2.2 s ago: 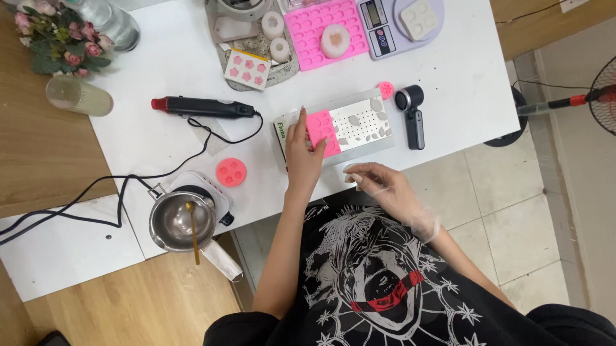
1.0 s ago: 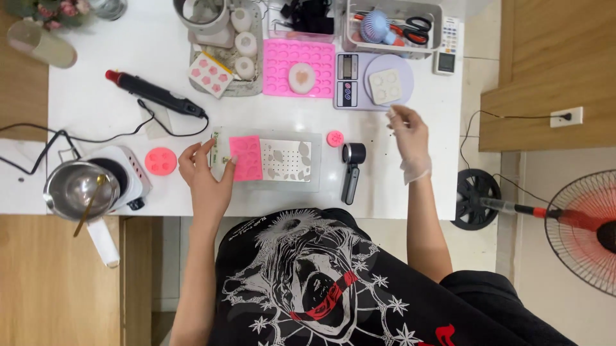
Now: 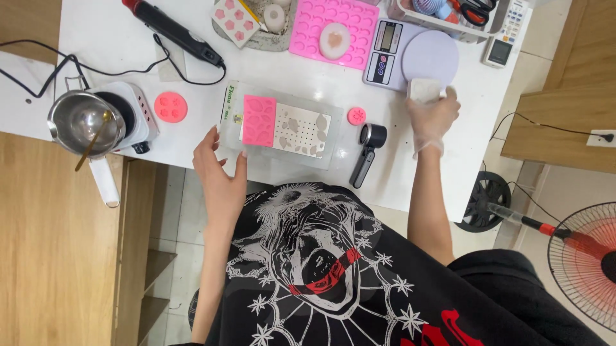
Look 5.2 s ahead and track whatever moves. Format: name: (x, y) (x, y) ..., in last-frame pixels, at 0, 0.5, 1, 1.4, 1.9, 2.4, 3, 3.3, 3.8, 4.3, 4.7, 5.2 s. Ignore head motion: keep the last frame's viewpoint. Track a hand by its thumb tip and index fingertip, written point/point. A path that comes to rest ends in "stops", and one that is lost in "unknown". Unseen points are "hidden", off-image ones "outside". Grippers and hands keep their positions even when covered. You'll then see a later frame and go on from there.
white square silicone mold: (424, 92) (411, 106) (396, 122) stops
yellow-handled craft knife: (250, 12) (250, 12) (250, 12) (250, 12) (250, 12) (250, 12) (250, 12) (250, 12) (263, 5) outside outside (220, 45)
white wax petal: (321, 122) (321, 122) (311, 104) (305, 91) (271, 150) (307, 179) (185, 203) (129, 209) outside outside outside outside
left hand: (243, 156)/(213, 128) (241, 142)/(225, 114) (228, 144)/(220, 124) (226, 144)/(217, 119) (307, 175)/(296, 108) (318, 170)/(319, 141) (206, 189)/(215, 178) (170, 193)/(177, 180) (68, 140)/(78, 129) (6, 111)/outside (9, 96)/(9, 72) (100, 75)/(70, 11)
right hand: (407, 102)/(450, 89) (372, 115)/(385, 95) (323, 105)/(324, 100) (321, 91)/(323, 82) (328, 123)/(357, 80) (328, 155)/(331, 124) (306, 52)/(302, 47) (248, 22)/(249, 13) (249, 4)/outside outside outside (216, 60)/(222, 30)

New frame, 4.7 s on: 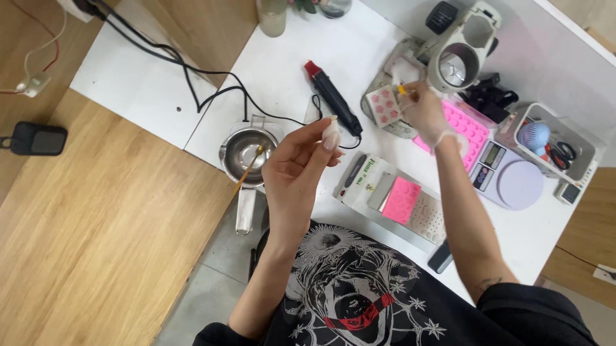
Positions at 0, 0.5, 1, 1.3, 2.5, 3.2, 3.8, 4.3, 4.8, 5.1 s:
yellow-handled craft knife: (403, 92) (580, 196) (609, 232) (603, 239) outside outside outside (561, 220) (568, 209) (515, 233)
white wax petal: (332, 133) (510, 175) (535, 204) (533, 209) (532, 216) (555, 229) (517, 212) (512, 205) (522, 192) (515, 205)
left hand: (329, 144)/(328, 123) (485, 199)/(499, 156) (516, 227)/(528, 184) (514, 230)/(526, 188) (516, 238)/(524, 194) (528, 236)/(558, 211) (504, 228)/(534, 202) (442, 213)/(450, 185) (430, 217)/(437, 196) (429, 224)/(439, 206)
right hand: (401, 97)/(403, 89) (503, 196)/(513, 178) (519, 216)/(516, 199) (512, 222)/(517, 209) (520, 239)/(525, 223) (526, 238)/(556, 228) (509, 218)/(500, 211) (512, 200)/(509, 203) (520, 187)/(519, 192) (456, 221)/(454, 223)

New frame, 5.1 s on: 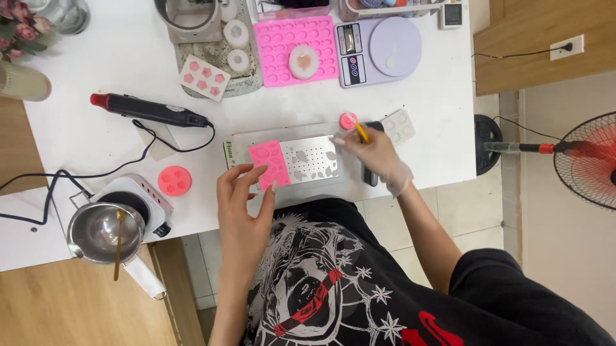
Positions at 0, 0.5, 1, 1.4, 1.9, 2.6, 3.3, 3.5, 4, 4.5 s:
yellow-handled craft knife: (361, 132) (360, 133) (311, 134) (295, 163) (288, 158) (259, 158) (206, 184) (177, 229) (171, 227) (162, 254)
white wax petal: (331, 155) (333, 152) (222, 184) (131, 260) (63, 306) (48, 323) outside outside outside outside
left hand: (270, 190)/(265, 167) (263, 196)/(258, 172) (250, 169)/(242, 147) (217, 188)/(224, 171) (191, 195)/(200, 177) (189, 212)/(142, 185) (138, 228)/(147, 216) (111, 241)/(132, 227) (68, 279)/(94, 269) (61, 290)/(86, 282)
right hand: (340, 139)/(345, 139) (338, 147)/(345, 151) (277, 147)/(269, 147) (250, 166)/(249, 174) (251, 156)/(241, 138) (208, 170)/(217, 177) (166, 195)/(173, 200) (161, 217)/(139, 209) (163, 235)/(153, 225) (157, 262)/(153, 248)

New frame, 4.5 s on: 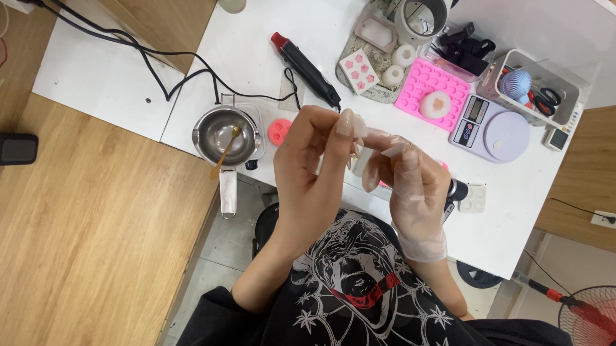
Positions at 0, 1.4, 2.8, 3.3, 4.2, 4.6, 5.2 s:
yellow-handled craft knife: (397, 151) (377, 159) (297, 147) (257, 148) (240, 137) (250, 139) (249, 136)
white wax petal: (357, 125) (363, 143) (289, 135) (249, 138) (233, 131) (241, 138) (241, 140)
left hand: (345, 124)/(351, 133) (350, 141)/(359, 155) (277, 133)/(290, 144) (237, 133)/(253, 143) (222, 126)/(237, 136) (230, 133)/(241, 144) (230, 135)/(241, 141)
right hand: (409, 152)/(370, 146) (377, 167)/(379, 138) (302, 152)/(303, 130) (261, 153)/(256, 125) (243, 142)/(238, 116) (252, 140)/(247, 116) (248, 141)/(243, 116)

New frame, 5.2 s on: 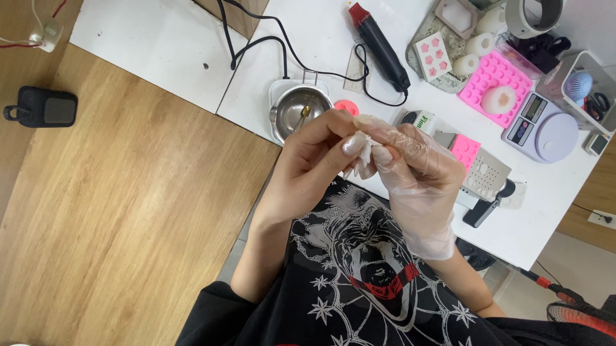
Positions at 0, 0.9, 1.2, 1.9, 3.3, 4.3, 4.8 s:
yellow-handled craft knife: (373, 145) (366, 126) (369, 130) (369, 148) (329, 130) (328, 145) (320, 137)
white wax petal: (364, 148) (358, 131) (358, 133) (356, 153) (290, 176) (305, 169) (308, 169)
left hand: (353, 140)/(362, 148) (348, 132)/(355, 141) (349, 135)/(344, 136) (351, 149)/(351, 149) (290, 178)/(290, 180) (303, 168)/(305, 174) (305, 167)/(307, 173)
right hand: (373, 150)/(369, 121) (375, 122)/(350, 122) (377, 131)/(357, 124) (376, 150)/(366, 135) (333, 132)/(326, 143) (329, 145)/(337, 154) (321, 143)/(327, 138)

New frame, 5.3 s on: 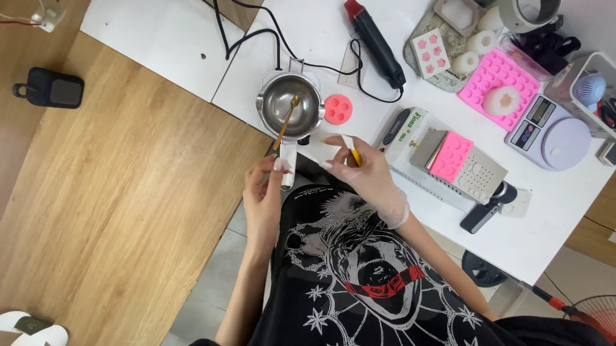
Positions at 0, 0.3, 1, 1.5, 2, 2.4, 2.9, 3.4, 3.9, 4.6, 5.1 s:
yellow-handled craft knife: (354, 154) (415, 170) (607, 223) outside outside outside outside outside outside outside outside
white wax petal: (283, 165) (373, 149) outside outside outside outside outside outside outside outside (613, 179)
left hand: (278, 167)/(283, 168) (364, 152)/(374, 152) (603, 207)/(600, 200) outside outside outside outside outside outside outside outside
right hand: (330, 165)/(338, 161) (365, 172)/(380, 138) (579, 225)/(577, 185) outside outside outside/(610, 199) outside/(611, 208) outside/(614, 188) outside (612, 200)/outside outside

